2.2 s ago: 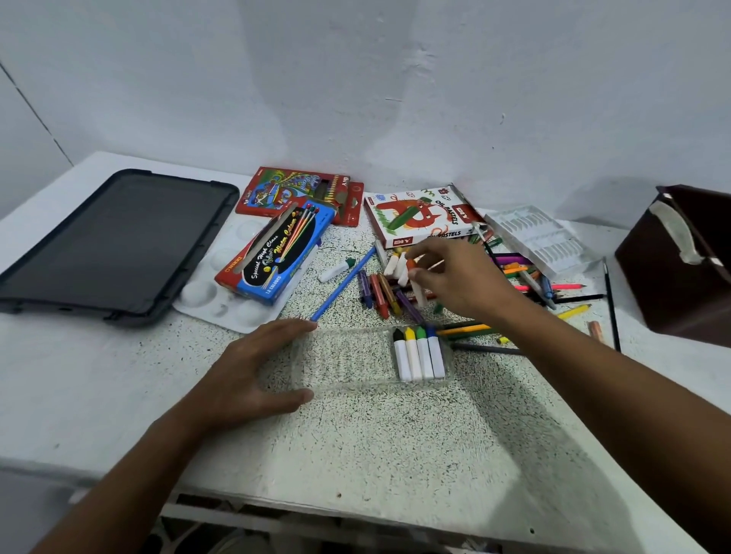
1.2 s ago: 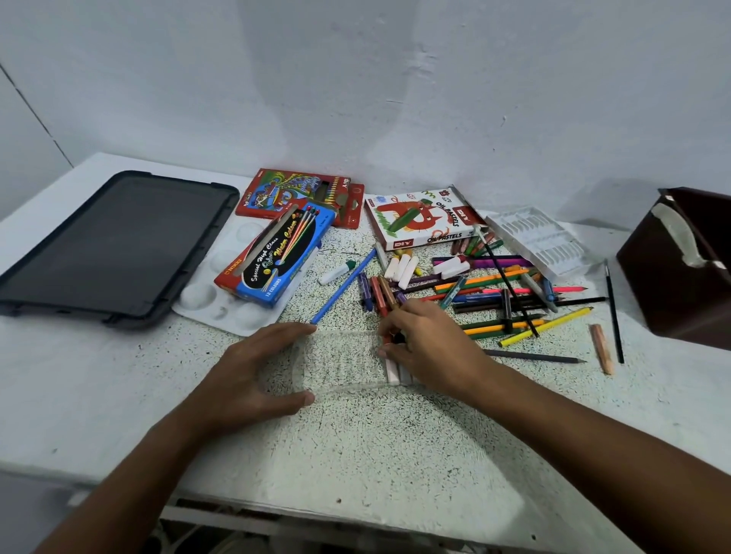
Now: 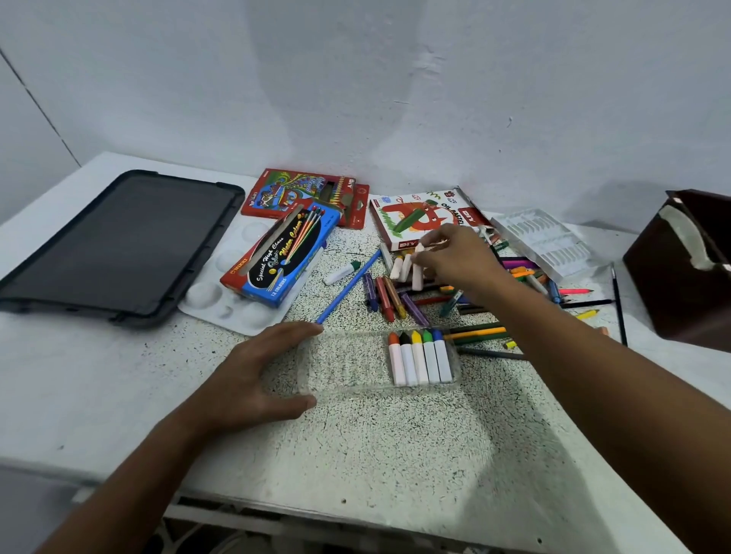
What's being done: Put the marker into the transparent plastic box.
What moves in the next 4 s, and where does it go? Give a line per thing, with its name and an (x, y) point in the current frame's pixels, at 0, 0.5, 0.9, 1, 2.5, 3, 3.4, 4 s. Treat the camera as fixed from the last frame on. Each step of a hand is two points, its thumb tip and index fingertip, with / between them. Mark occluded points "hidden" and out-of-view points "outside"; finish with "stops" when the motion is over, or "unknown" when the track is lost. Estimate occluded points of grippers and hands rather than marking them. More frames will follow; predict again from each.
white-capped white marker: (418, 268) (384, 349) (387, 361) stops
brown-capped white marker: (462, 272) (462, 272) (462, 272) (462, 272) (462, 274) (386, 328) (376, 359) (377, 365)
right hand: (412, 255)/(421, 246) (373, 337)/(372, 315) (372, 350)/(374, 324) (375, 350)/(376, 325) (472, 272)/(463, 268) (396, 314)/(374, 315) (372, 329)/(353, 339) (371, 344)/(356, 346)

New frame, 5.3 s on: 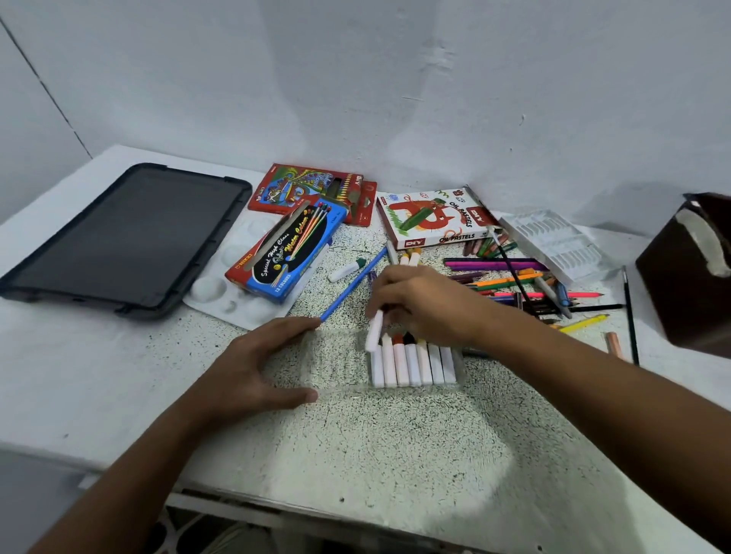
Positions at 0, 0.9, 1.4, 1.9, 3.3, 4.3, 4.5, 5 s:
red-capped white marker: (375, 329) (365, 368) (363, 360) stops
ochre-capped white marker: (413, 259) (413, 259) (410, 267) (411, 263) (354, 361) stops
right hand: (386, 313)/(364, 307) (359, 347)/(346, 338) (412, 249)/(424, 244) (409, 242)/(418, 245) (348, 340)/(350, 327) (409, 254)/(416, 249) (396, 258)/(410, 263) (406, 263)/(403, 260)

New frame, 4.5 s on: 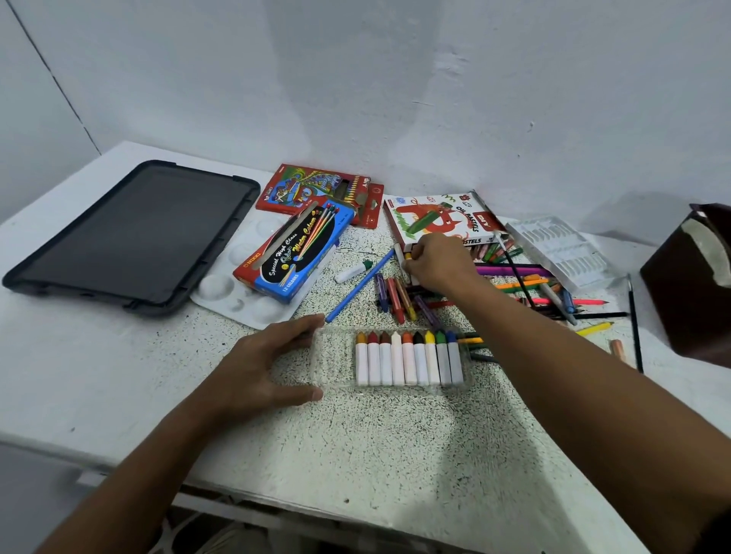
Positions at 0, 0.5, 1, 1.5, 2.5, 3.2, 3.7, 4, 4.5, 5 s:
amber-capped white marker: (411, 267) (409, 265) (406, 254) (357, 324) (349, 362) (364, 365) stops
dark-green-capped white marker: (353, 271) (353, 271) (353, 271) (353, 271) (353, 271) (346, 272) (356, 320) (341, 342) (338, 357) (365, 364)
left hand: (322, 402)/(326, 313) (322, 399)/(326, 314) (321, 400)/(326, 320) (323, 401)/(326, 321) (323, 401)/(324, 319) (321, 398)/(325, 319) (318, 393)/(318, 321) (316, 394)/(313, 311) stops
right hand: (403, 261)/(416, 266) (412, 266)/(410, 263) (401, 253)/(412, 255) (350, 312)/(353, 298) (344, 342)/(345, 329) (362, 272)/(345, 257) (374, 304)/(351, 305) (351, 316)/(330, 314) (341, 331)/(330, 331) (448, 270)/(437, 261)

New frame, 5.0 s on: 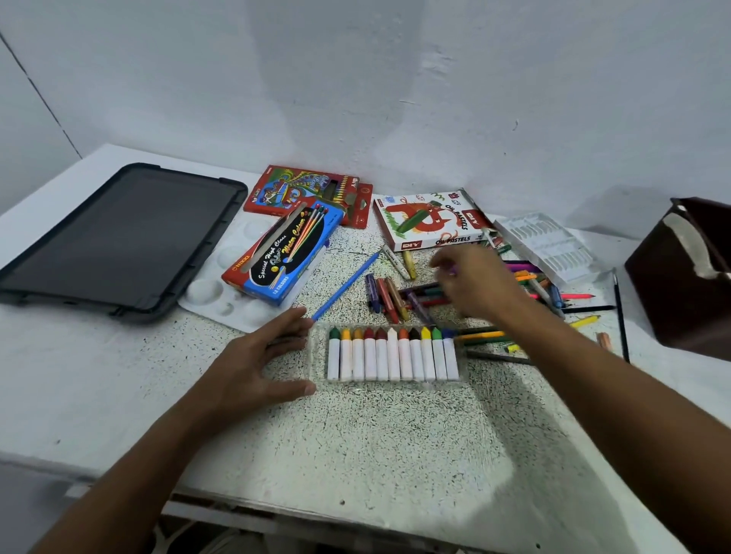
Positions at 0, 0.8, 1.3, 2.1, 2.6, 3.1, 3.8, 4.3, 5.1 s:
clear plastic tray: (388, 355) (387, 368) (404, 381) (403, 387) (403, 387) (403, 387) (403, 387) (402, 386) (396, 387)
orange-capped white marker: (404, 355) (404, 355) (404, 355) (404, 355) (404, 355) (404, 355) (404, 355) (404, 355) (424, 368)
purple-capped white marker: hidden hidden hidden hidden (317, 252) (317, 252) (335, 272) (336, 357) (335, 383)
blue and red water colour box: (283, 250) (283, 250) (283, 250) (283, 250) (297, 225) (277, 227) (269, 241) stops
white ribbed plastic tray: (551, 248) (548, 250) (558, 240) (563, 272) stops
left hand: (317, 394)/(307, 309) (320, 405)/(319, 312) (338, 415)/(343, 327) (323, 297)/(317, 271) (308, 257)/(282, 209) (302, 256)/(286, 230) (343, 279)/(343, 256) (349, 355)/(345, 339) (341, 370)/(335, 361)
right hand: (439, 268)/(428, 260) (569, 266)/(568, 262) (604, 238)/(603, 239) (450, 257)/(440, 216) (448, 252)/(441, 229) (408, 238)/(402, 219) (454, 306)/(452, 291) (440, 431)/(434, 357) (404, 430)/(398, 347)

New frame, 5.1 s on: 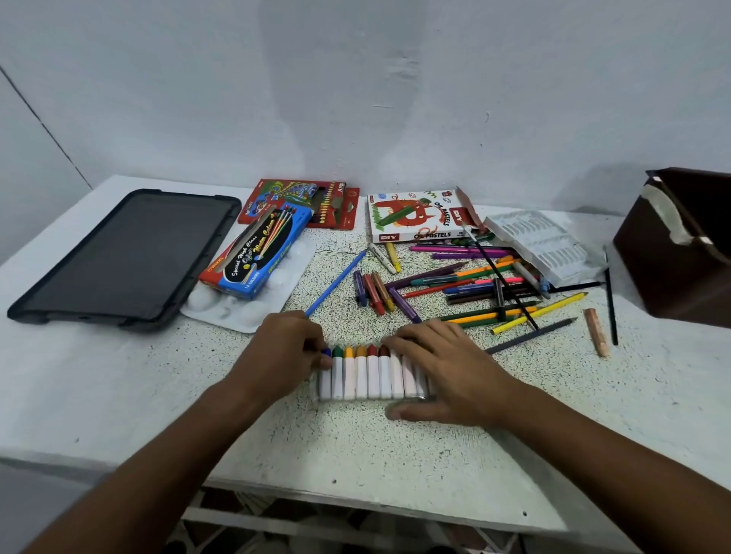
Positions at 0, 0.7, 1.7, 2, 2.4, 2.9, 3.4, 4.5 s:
clear plastic tray: (386, 375) (391, 360) (561, 207) (597, 201) (611, 202) (575, 196) (578, 183) hidden
orange-capped white marker: (410, 365) (411, 360) (600, 206) (643, 198) (646, 196) (589, 192) hidden hidden
white-capped white marker: (396, 375) (399, 359) (580, 208) (619, 200) (622, 198) (569, 195) hidden hidden
brown-capped white marker: (385, 374) (388, 359) (567, 206) (605, 199) (608, 198) (558, 196) hidden hidden
red-capped white marker: (373, 374) (377, 359) (552, 206) (590, 198) (592, 198) (545, 197) hidden hidden
ochre-capped white marker: (361, 374) (365, 359) (539, 203) (577, 197) hidden hidden hidden hidden
amber-capped white marker: (349, 374) (353, 358) (524, 202) (561, 197) hidden hidden hidden hidden
dark-green-capped white marker: (337, 374) (341, 357) (511, 202) (546, 196) hidden hidden hidden hidden
purple-capped white marker: (326, 374) (329, 355) (501, 197) (537, 193) hidden hidden hidden hidden
blue and red water colour box: (257, 248) (275, 236) (436, 203) (471, 195) (524, 192) (493, 192) (514, 180) (509, 182)
left hand: (330, 361)/(325, 353) (293, 267)/(254, 227) (398, 253)/(419, 163) (431, 243)/(445, 149) (474, 244)/(489, 144) (453, 242)/(460, 145) (472, 233)/(478, 135) (469, 237)/(478, 160)
right hand: (389, 411)/(383, 336) (386, 394)/(379, 317) (569, 242)/(566, 165) (624, 231)/(599, 159) (632, 227)/(598, 153) (628, 176)/(644, 133) (614, 174)/(601, 153) (590, 176)/(570, 169)

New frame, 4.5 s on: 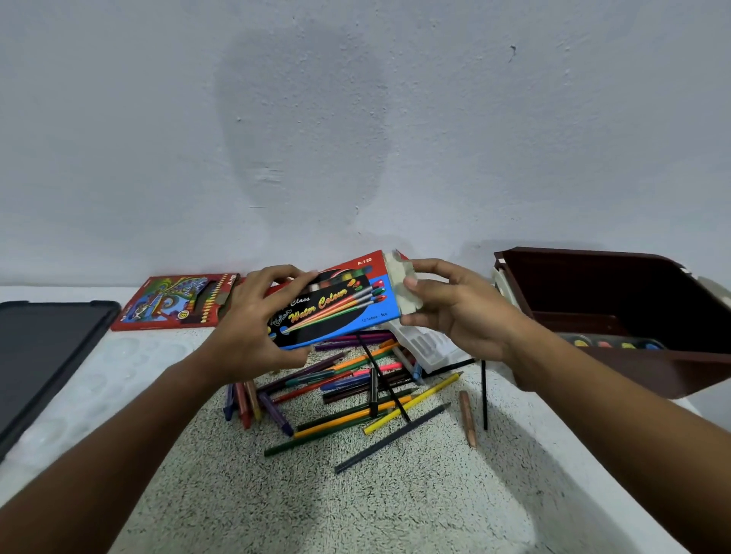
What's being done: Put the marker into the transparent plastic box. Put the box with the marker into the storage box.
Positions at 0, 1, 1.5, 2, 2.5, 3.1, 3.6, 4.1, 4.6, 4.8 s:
blue and red water colour box: (323, 300) (326, 298) (331, 298) (332, 290) (414, 261) (588, 263) (565, 317) (564, 320) (583, 323) (583, 323)
left hand: (310, 347)/(315, 270) (305, 345)/(311, 265) (309, 341)/(312, 263) (313, 334)/(313, 260) (356, 267)/(338, 251) (560, 242)/(530, 232) (531, 310)/(522, 307) (546, 294)/(543, 295) (322, 335)/(324, 330) (253, 368)/(253, 361)
right hand: (406, 284)/(398, 273) (397, 293)/(391, 274) (398, 275)/(400, 277) (388, 273)/(396, 265) (480, 248)/(494, 243) (630, 254)/(648, 262) (594, 319)/(607, 315) (588, 324)/(606, 323) (481, 259)/(485, 251) (415, 307)/(421, 300)

